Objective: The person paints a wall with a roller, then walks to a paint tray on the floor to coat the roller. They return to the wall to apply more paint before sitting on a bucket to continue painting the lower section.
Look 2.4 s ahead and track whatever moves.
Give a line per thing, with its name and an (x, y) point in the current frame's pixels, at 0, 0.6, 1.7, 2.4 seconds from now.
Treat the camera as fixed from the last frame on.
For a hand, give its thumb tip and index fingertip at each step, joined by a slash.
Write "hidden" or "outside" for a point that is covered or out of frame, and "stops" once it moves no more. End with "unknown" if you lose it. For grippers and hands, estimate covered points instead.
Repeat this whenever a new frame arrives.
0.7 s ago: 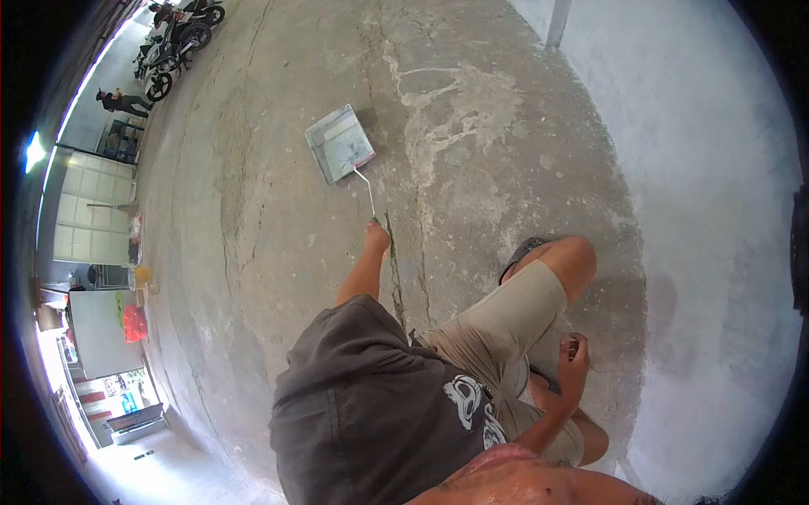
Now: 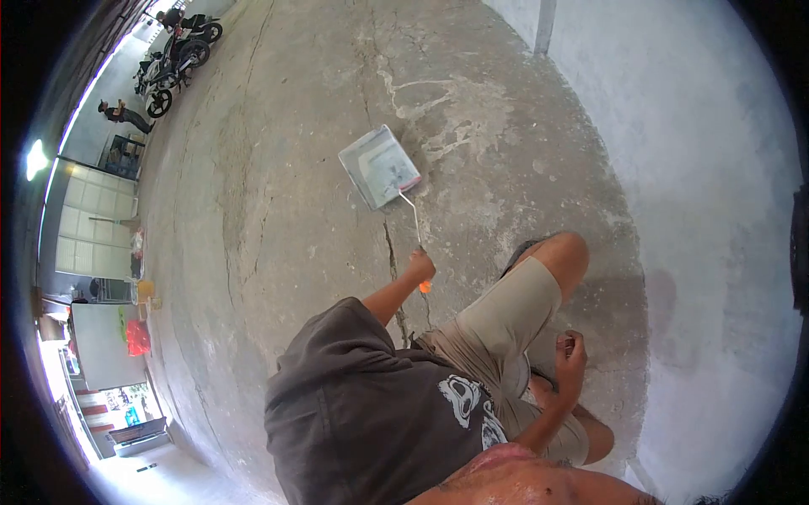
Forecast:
small paint roller with orange handle: (416, 227) (450, 251) (408, 224) (437, 245)
square white paint tray: (379, 167) (428, 188) stops
left hand: (426, 272)/(422, 263) (449, 299)/(444, 289) (401, 267)/(399, 262) (448, 267)/(446, 268)

